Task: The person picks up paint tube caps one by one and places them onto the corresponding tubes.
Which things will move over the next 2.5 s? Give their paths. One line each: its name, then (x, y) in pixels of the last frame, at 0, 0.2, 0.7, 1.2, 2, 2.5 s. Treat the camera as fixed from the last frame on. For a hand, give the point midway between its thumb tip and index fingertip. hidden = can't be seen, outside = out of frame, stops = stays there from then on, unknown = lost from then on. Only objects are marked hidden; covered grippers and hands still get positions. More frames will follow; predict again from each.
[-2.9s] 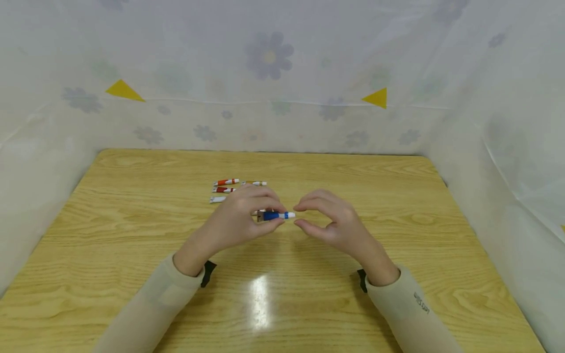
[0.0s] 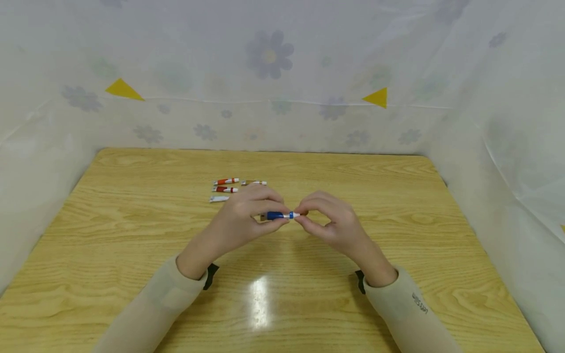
blue paint tube: (278, 215) (277, 213) (262, 200) (244, 191) (229, 197) (224, 201)
small white tube cap: (297, 215) (296, 212) (279, 198) (259, 190) (242, 198) (237, 203)
left hand: (290, 218) (290, 216) (275, 203) (258, 193) (239, 200) (233, 203)
right hand: (299, 218) (299, 216) (300, 206) (317, 194) (333, 186) (340, 183)

